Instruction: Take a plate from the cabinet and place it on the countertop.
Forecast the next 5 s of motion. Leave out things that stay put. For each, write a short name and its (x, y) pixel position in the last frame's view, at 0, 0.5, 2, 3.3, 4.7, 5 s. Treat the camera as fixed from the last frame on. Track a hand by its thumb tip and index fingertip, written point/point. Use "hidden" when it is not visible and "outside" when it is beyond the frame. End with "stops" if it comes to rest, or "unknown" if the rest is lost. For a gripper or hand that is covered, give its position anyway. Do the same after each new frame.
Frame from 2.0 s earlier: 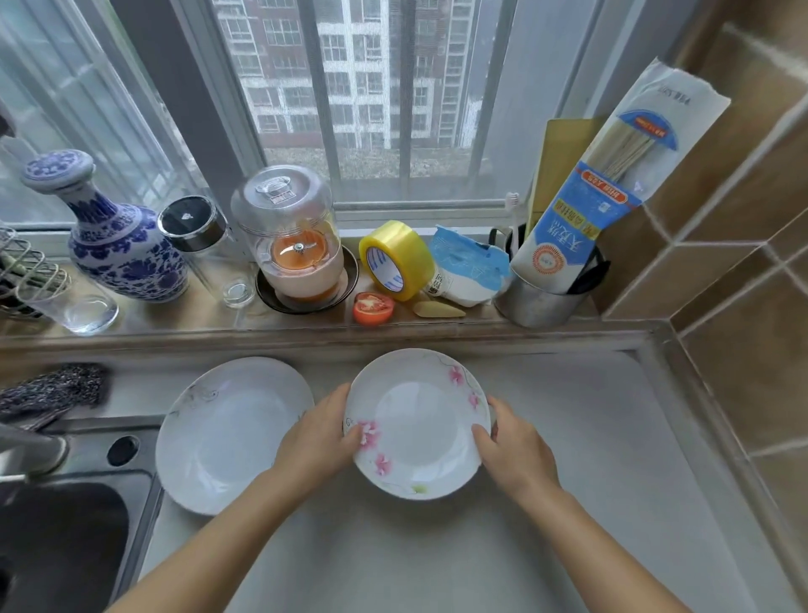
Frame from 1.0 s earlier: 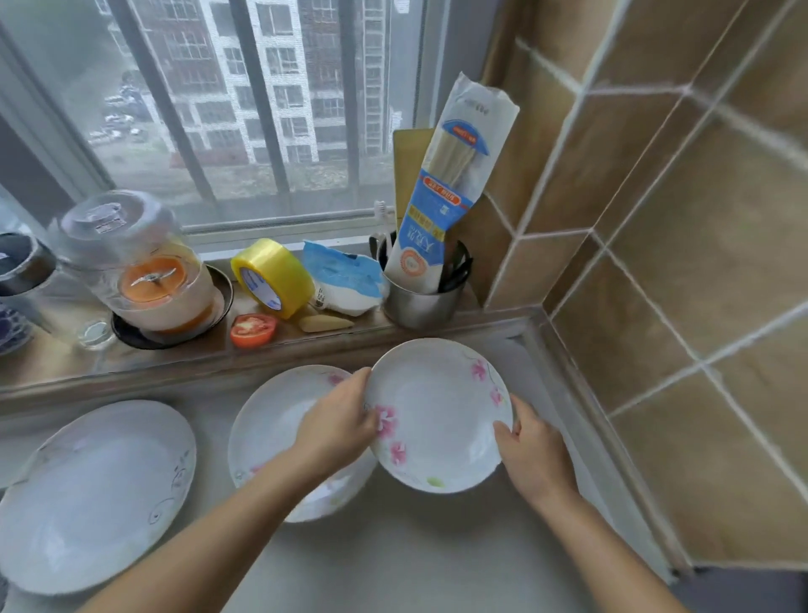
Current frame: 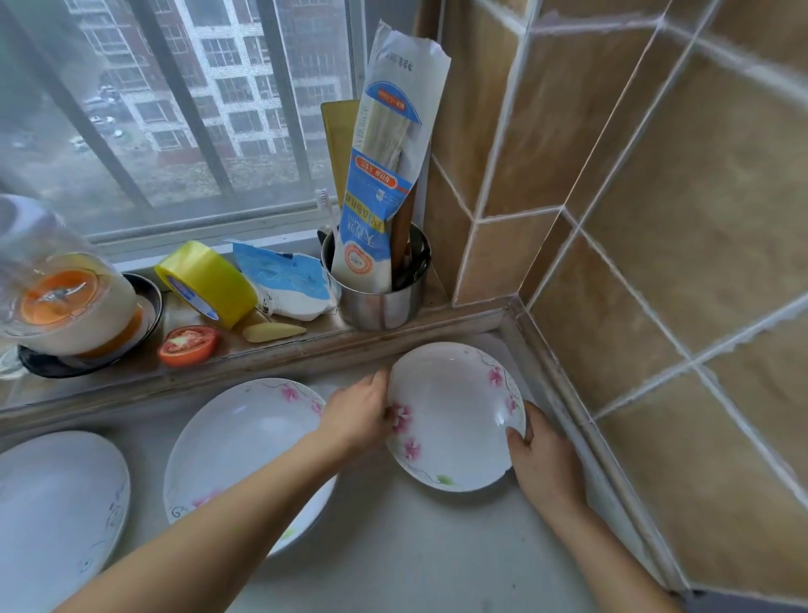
large white plate with pink flowers: (249, 461) (249, 461) (269, 462) outside outside outside
left hand: (392, 410)/(387, 375) (399, 408)/(389, 351) (176, 479)/(178, 441) outside outside outside
right hand: (511, 432)/(513, 403) (496, 430)/(527, 388) (334, 441)/(342, 430) outside outside outside

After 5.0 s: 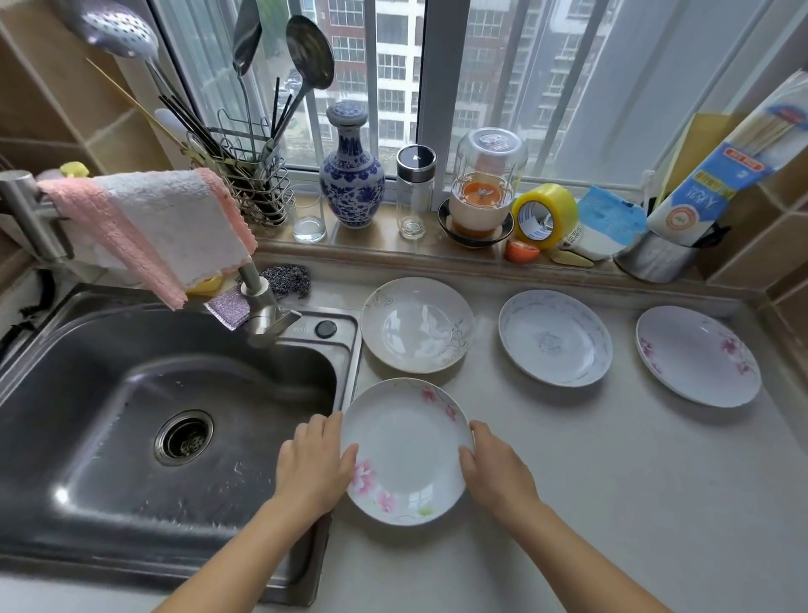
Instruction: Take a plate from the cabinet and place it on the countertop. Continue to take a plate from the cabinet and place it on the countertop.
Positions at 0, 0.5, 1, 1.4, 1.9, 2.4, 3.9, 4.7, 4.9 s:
left hand: (352, 438)/(340, 409) (386, 400)/(370, 345) (468, 403)/(461, 344) (611, 485)/(599, 404) outside unknown
right hand: (464, 444)/(468, 433) (472, 422)/(485, 368) (527, 430)/(557, 373) (696, 546)/(743, 487) outside unknown

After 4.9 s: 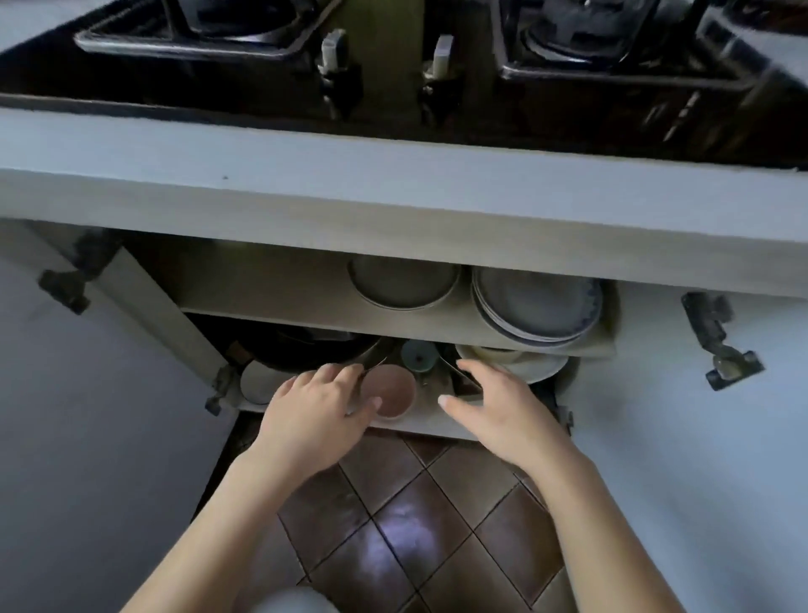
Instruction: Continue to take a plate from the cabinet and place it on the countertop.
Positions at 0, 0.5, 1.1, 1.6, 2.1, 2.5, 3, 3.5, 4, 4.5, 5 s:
blue-rimmed plate: (404, 278) (404, 278) (390, 283) (397, 277) (393, 283) (388, 313) (360, 370) (137, 462) hidden hidden hidden
blue-rimmed plate: hidden (398, 285) (395, 283) (400, 278) (396, 283) (390, 309) hidden hidden hidden hidden hidden
left hand: (378, 395)/(364, 358) (375, 370)/(364, 339) (367, 287)/(357, 258) (364, 275)/(362, 244) (358, 280)/(355, 247) (348, 309)/(342, 273) (317, 387)/(302, 335) (132, 541)/(102, 424) unknown
right hand: (442, 392)/(455, 350) (430, 372)/(446, 333) (416, 302)/(433, 275) (424, 290)/(432, 270) (422, 298)/(427, 278) (419, 325)/(426, 300) (410, 387)/(435, 331) (332, 496)/(364, 372) unknown

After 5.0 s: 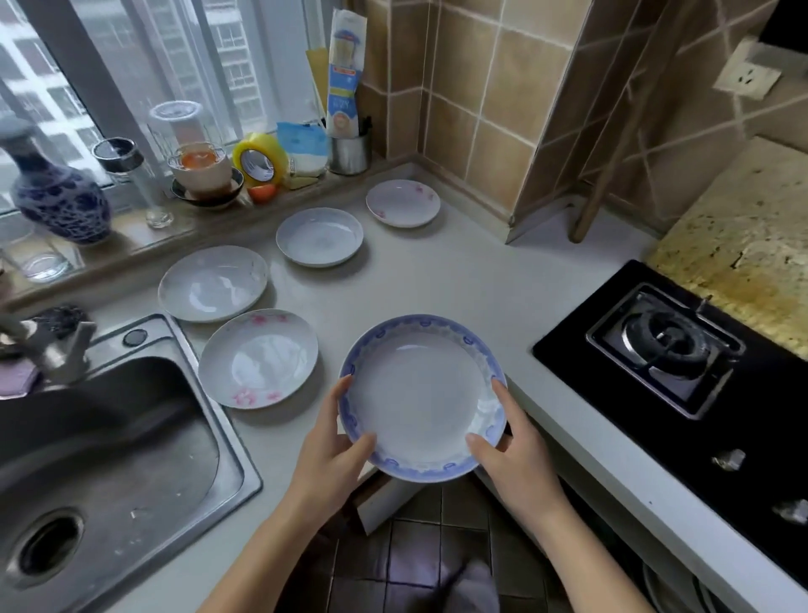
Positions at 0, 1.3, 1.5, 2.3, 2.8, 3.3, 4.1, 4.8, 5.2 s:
blue-rimmed plate: (423, 397) (375, 297) (372, 297) (371, 297) (371, 295) (392, 263) (456, 251) stops
left hand: (371, 439)/(357, 379) (361, 330)/(333, 306) (358, 330)/(331, 304) (345, 322)/(323, 310) (346, 321)/(327, 306) (361, 288)/(344, 267) (428, 265)/(414, 252) (424, 265)/(411, 256) (427, 246)/(408, 226)
right hand: (470, 438)/(489, 377) (411, 305)/(401, 267) (409, 305)/(399, 271) (406, 291)/(401, 273) (409, 290)/(399, 275) (431, 266)/(427, 250) (489, 256)/(490, 239) (483, 255)/(483, 245) (486, 245)/(489, 229)

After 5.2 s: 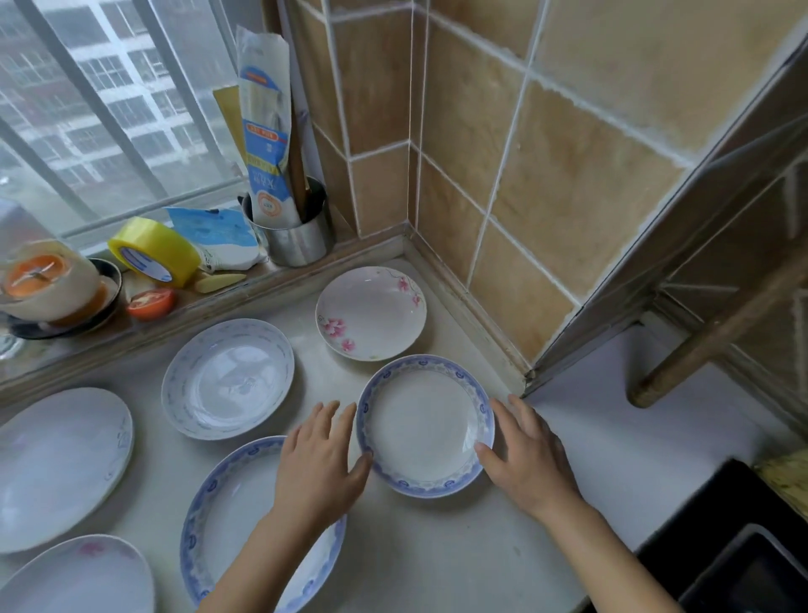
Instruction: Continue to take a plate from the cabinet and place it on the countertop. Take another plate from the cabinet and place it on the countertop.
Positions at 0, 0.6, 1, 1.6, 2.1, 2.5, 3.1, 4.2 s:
left hand: (370, 445)/(351, 395) (364, 485)/(360, 431) (457, 595)/(456, 519) outside unknown
right hand: (477, 442)/(491, 398) (477, 497)/(489, 450) outside/(635, 607) outside unknown

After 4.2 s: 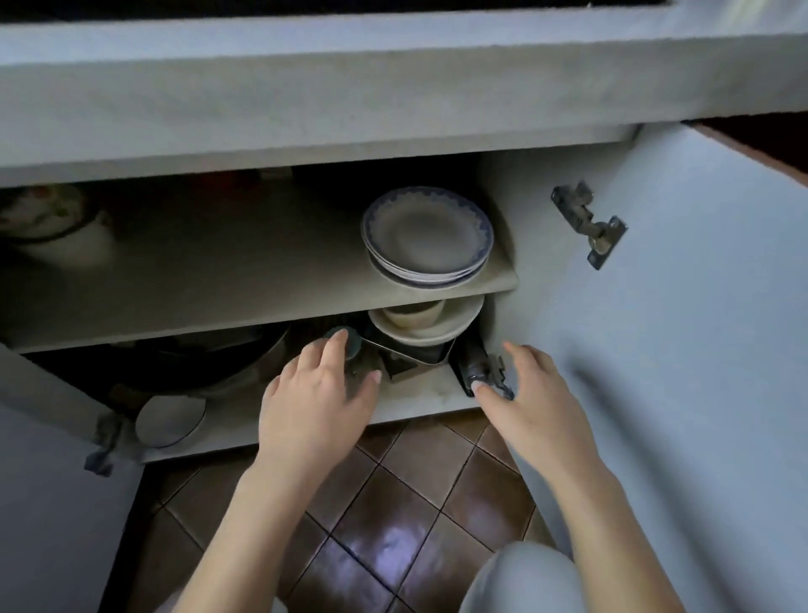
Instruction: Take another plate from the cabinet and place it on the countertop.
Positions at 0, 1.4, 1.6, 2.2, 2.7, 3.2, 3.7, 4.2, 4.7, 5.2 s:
stack of blue-rimmed plates: (427, 236) (427, 236) (427, 236) (428, 242) (426, 241) (423, 259) (399, 323) (388, 399) (317, 514) hidden
left hand: (374, 368)/(341, 325) (393, 268)/(370, 235) (396, 260)/(370, 224) (401, 251)/(384, 210) (393, 255)/(386, 213) (391, 281)/(379, 227) (359, 351)/(335, 284) (339, 454)/(302, 358) outside/(60, 402) unknown
right hand: (479, 379)/(505, 336) (461, 284)/(484, 241) (461, 272)/(480, 234) (455, 244)/(468, 219) (456, 251)/(468, 218) (456, 275)/(467, 234) (437, 344)/(452, 289) (440, 435)/(453, 364) outside/(480, 407) unknown

